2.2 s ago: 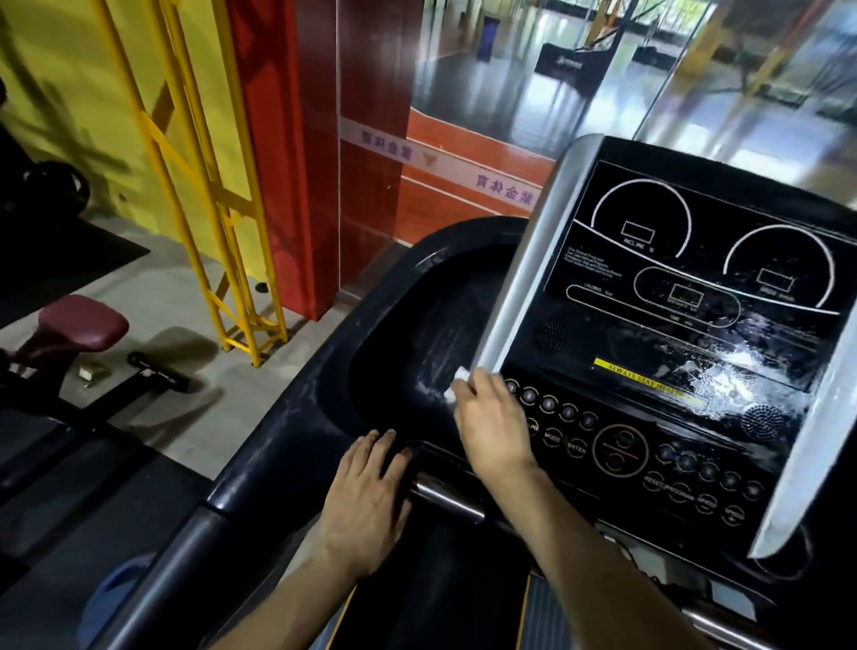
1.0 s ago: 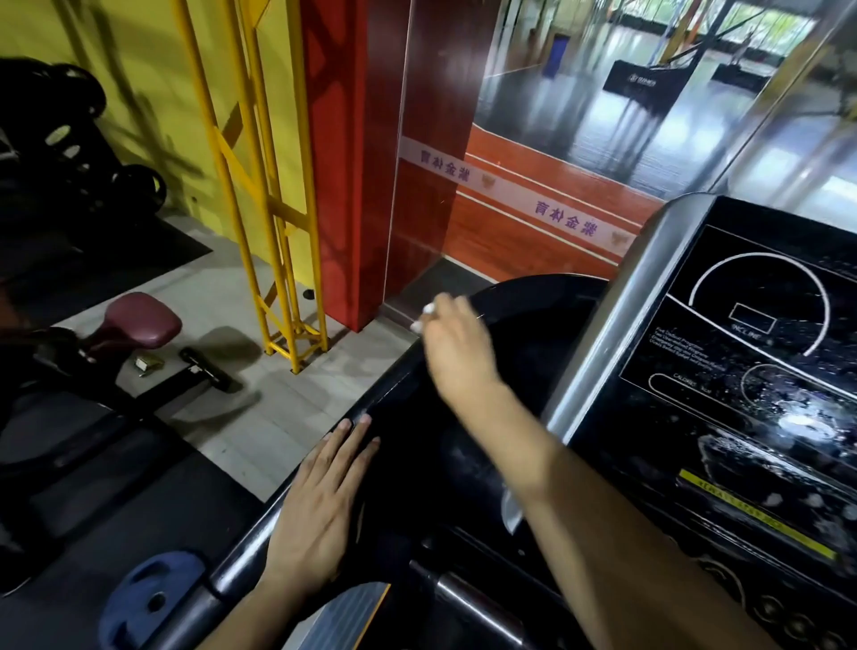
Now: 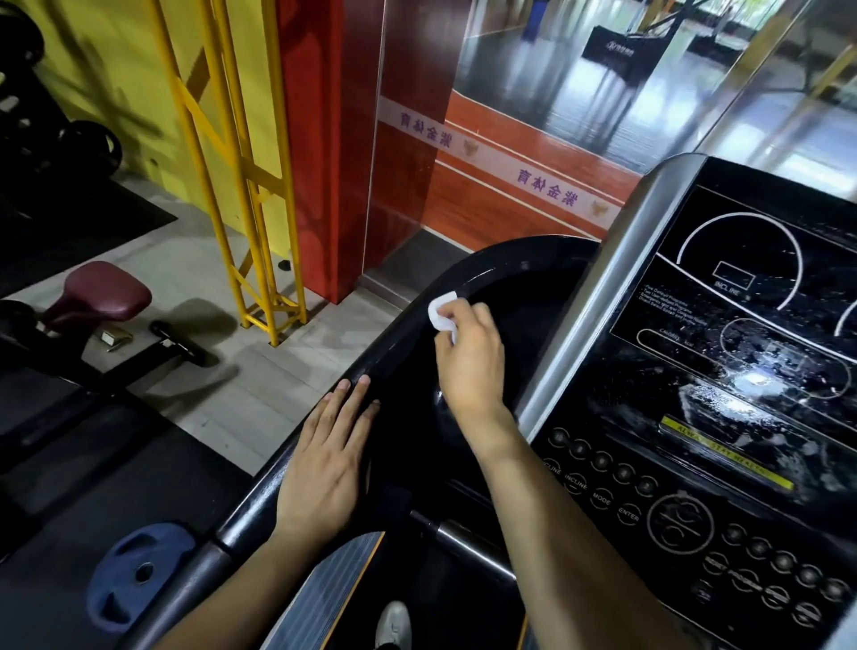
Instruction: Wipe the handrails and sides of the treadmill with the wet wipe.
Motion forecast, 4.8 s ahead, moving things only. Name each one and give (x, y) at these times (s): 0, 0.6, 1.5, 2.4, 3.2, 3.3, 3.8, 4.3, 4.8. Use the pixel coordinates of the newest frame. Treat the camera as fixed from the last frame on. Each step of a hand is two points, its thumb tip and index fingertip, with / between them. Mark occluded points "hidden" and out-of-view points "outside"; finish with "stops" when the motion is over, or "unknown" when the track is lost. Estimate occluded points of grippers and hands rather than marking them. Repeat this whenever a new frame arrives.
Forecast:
white wet wipe: (442, 311) (421, 407) (418, 429) (341, 381) (228, 523) (284, 499) (313, 519) (513, 540) (460, 497)
left hand: (366, 446)/(371, 401) (367, 445)/(370, 402) (327, 474)/(311, 404) (184, 627)/(209, 539) (224, 600)/(188, 544) (222, 596)/(187, 544) (218, 604)/(196, 545) (343, 593)/(374, 518) (335, 597)/(374, 521)
right hand: (452, 339)/(442, 319) (433, 409)/(427, 403) (432, 436)/(418, 435) (359, 410)/(345, 395) (240, 569)/(229, 540) (312, 521)/(287, 498) (332, 552)/(314, 525) (516, 580)/(510, 544) (465, 537)/(458, 501)

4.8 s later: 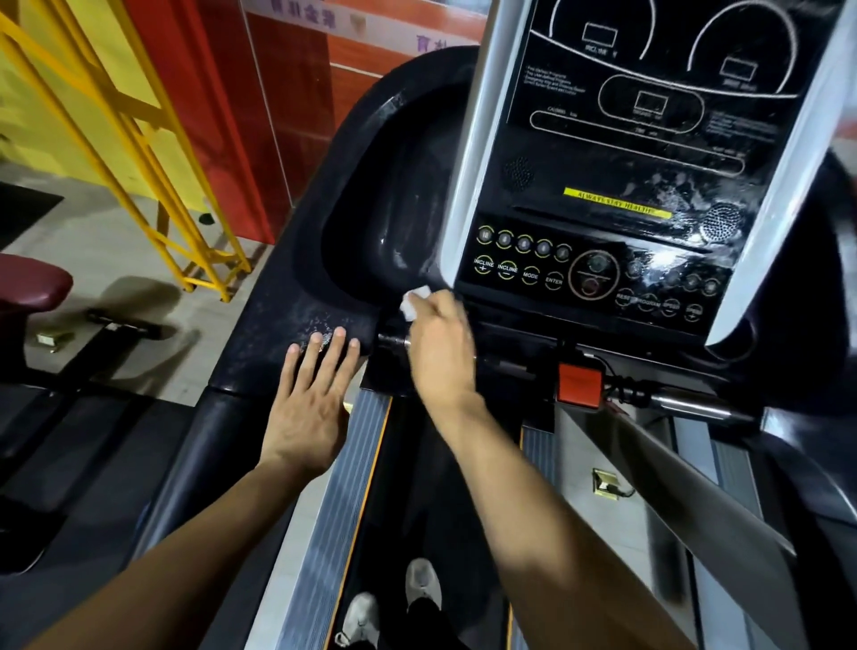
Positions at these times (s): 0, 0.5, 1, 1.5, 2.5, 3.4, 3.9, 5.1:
white wet wipe: (414, 302) (440, 322) (442, 334) (483, 339) (588, 372) (640, 381) (697, 390) (780, 331)
left hand: (334, 408)/(348, 343) (341, 406)/(348, 343) (343, 409)/(348, 342) (341, 404)/(349, 341) (446, 420)/(467, 359) (491, 414)/(482, 351) (560, 402)/(569, 353) (668, 408)/(666, 375)
right hand: (425, 330)/(413, 306) (465, 327)/(449, 318) (461, 348)/(442, 332) (499, 369)/(487, 344) (594, 412)/(588, 376) (640, 420)/(647, 389) (705, 424)/(699, 403) (794, 356)/(774, 338)

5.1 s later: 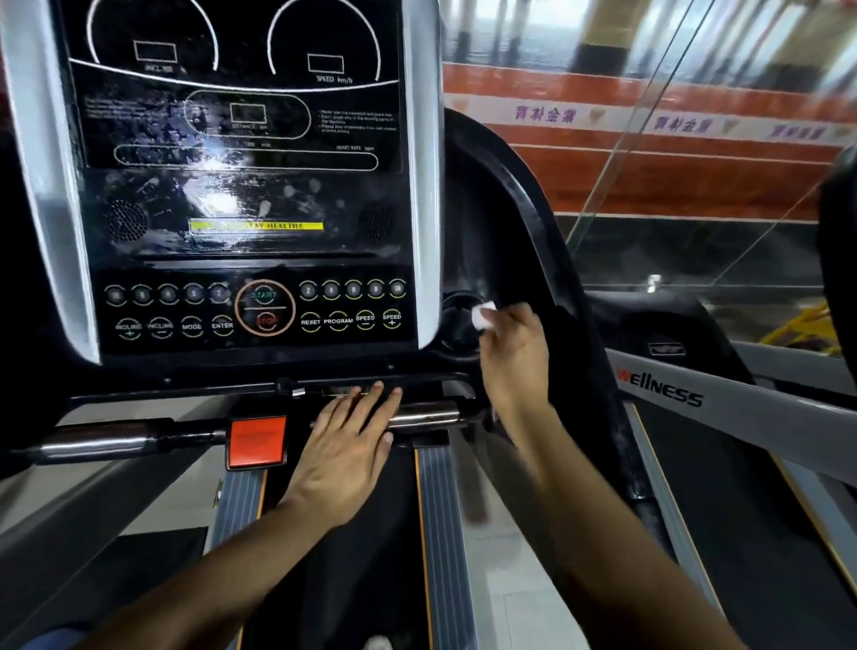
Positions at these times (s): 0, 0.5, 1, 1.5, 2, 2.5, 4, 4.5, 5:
white wet wipe: (482, 315) (473, 295) (464, 278) (454, 255) (466, 270) (483, 290) (456, 120) (511, 183) (502, 174)
left hand: (385, 431)/(391, 391) (382, 435)/(389, 391) (381, 443)/(388, 395) (371, 454)/(392, 408) (378, 448)/(390, 395) (384, 434)/(389, 392) (439, 440)/(450, 389) stops
right hand: (499, 337)/(481, 323) (458, 333)/(457, 325) (478, 285)/(462, 273) (464, 294)/(452, 281) (481, 280)/(471, 276) (505, 302)/(499, 294) (487, 126)/(458, 124) (514, 204)/(508, 197) (519, 187)/(504, 183)

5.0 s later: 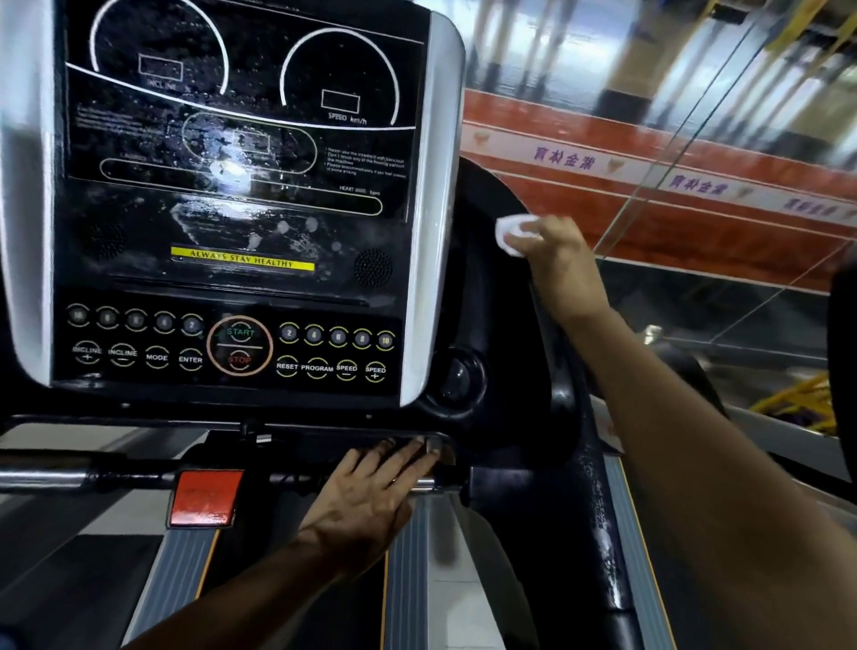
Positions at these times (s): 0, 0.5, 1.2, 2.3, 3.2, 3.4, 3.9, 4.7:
white wet wipe: (513, 233) (568, 411) (539, 298) (520, 482) (315, 479) (84, 511) outside outside
left hand: (409, 503)/(426, 451) (415, 493)/(431, 444) (412, 497)/(429, 448) (375, 527)/(398, 467) outside/(144, 571) outside outside outside
right hand: (528, 249)/(513, 242) (588, 439)/(568, 411) (562, 323)/(543, 308) (511, 520)/(513, 480) (318, 503)/(300, 470) (101, 535)/(78, 502) outside outside

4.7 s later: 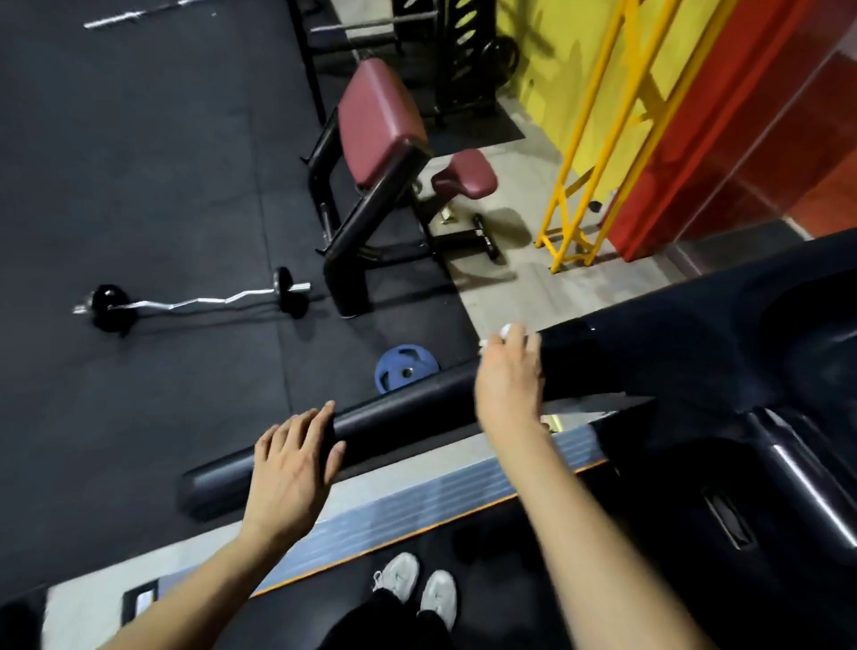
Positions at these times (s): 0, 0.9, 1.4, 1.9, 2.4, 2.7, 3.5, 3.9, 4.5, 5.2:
white wet wipe: (498, 335) (369, 401) (358, 408) (152, 493) (320, 445) (382, 432) (555, 369) (512, 366) (206, 503) (512, 406)
left hand: (339, 443)/(328, 410) (250, 478)/(237, 453) (185, 501)/(197, 467) (131, 503)/(173, 473) (225, 474)/(250, 447) (294, 464)/(319, 428) (322, 450)/(342, 413) (309, 446)/(337, 415) (201, 489)/(227, 459) (196, 488)/(226, 455)
right hand: (495, 350)/(498, 345) (373, 430)/(366, 414) (367, 435)/(364, 416) (152, 514)/(155, 499) (318, 472)/(320, 442) (379, 453)/(376, 429) (558, 395)/(558, 371) (516, 386)/(511, 367) (201, 520)/(202, 493) (503, 430)/(508, 405)

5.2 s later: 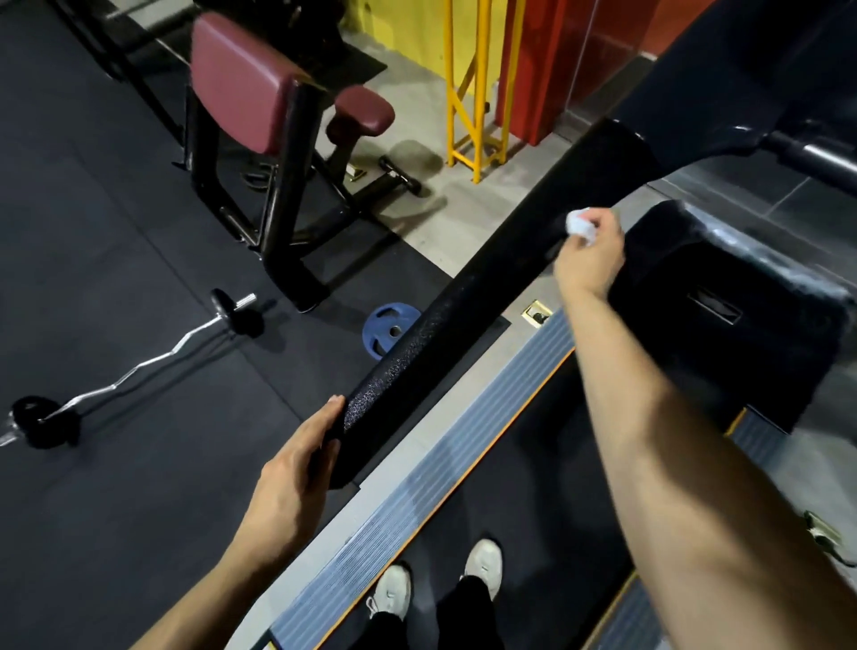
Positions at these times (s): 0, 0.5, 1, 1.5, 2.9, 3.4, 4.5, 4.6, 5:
white wet wipe: (580, 225) (415, 410) (315, 424) (336, 508) (543, 178) (583, 208) (613, 471) (695, 524) outside
left hand: (333, 439)/(342, 397) (335, 440)/(342, 404) (232, 487)/(265, 455) (243, 462)/(276, 430) (429, 376)/(426, 327) (432, 362)/(432, 318) (520, 430)/(544, 385) (578, 465)/(604, 418) outside
right hand: (582, 251)/(574, 228) (419, 418)/(411, 404) (317, 436)/(316, 424) (350, 520)/(335, 499) (558, 181)/(545, 172) (590, 232)/(582, 209) (615, 499)/(605, 476) (696, 554)/(681, 531) outside

